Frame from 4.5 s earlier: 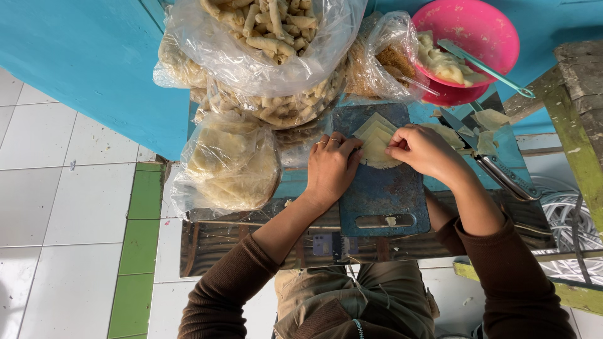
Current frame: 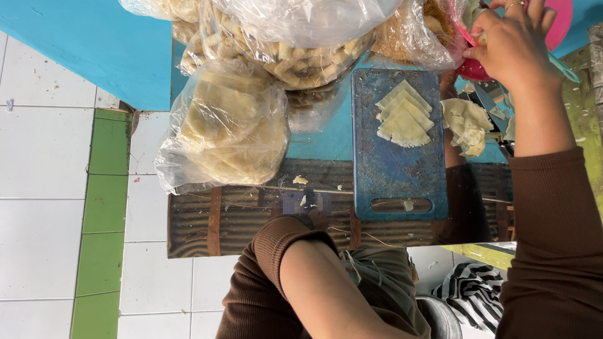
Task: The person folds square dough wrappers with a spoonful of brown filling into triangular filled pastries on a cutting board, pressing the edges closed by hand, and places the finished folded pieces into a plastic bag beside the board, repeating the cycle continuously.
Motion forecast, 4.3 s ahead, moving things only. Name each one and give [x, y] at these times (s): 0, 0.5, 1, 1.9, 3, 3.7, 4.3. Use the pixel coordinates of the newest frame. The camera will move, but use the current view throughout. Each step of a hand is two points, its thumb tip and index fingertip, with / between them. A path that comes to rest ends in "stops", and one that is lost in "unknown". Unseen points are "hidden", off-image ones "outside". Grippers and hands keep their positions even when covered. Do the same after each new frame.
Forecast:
right hand: [472, 54]/[487, 42] [470, 51]/[485, 38] [472, 59]/[482, 49] [431, 119]/[398, 113] [432, 117]/[413, 105] [452, 93]/[399, 96] [496, 62]/[477, 53]

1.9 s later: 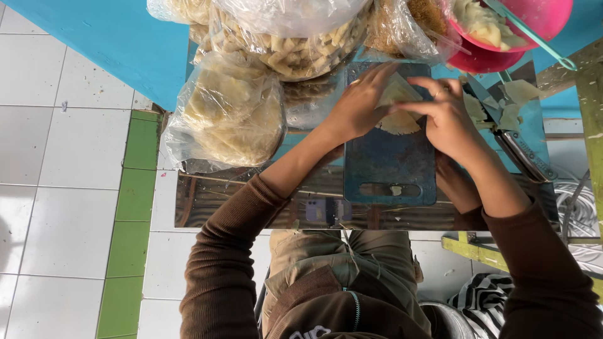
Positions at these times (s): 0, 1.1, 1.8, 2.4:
left hand: [398, 109]/[399, 59] [388, 111]/[387, 75] [390, 110]/[388, 72] [394, 109]/[391, 70]
right hand: [432, 115]/[399, 108] [432, 112]/[413, 100] [453, 88]/[401, 92] [497, 57]/[478, 49]

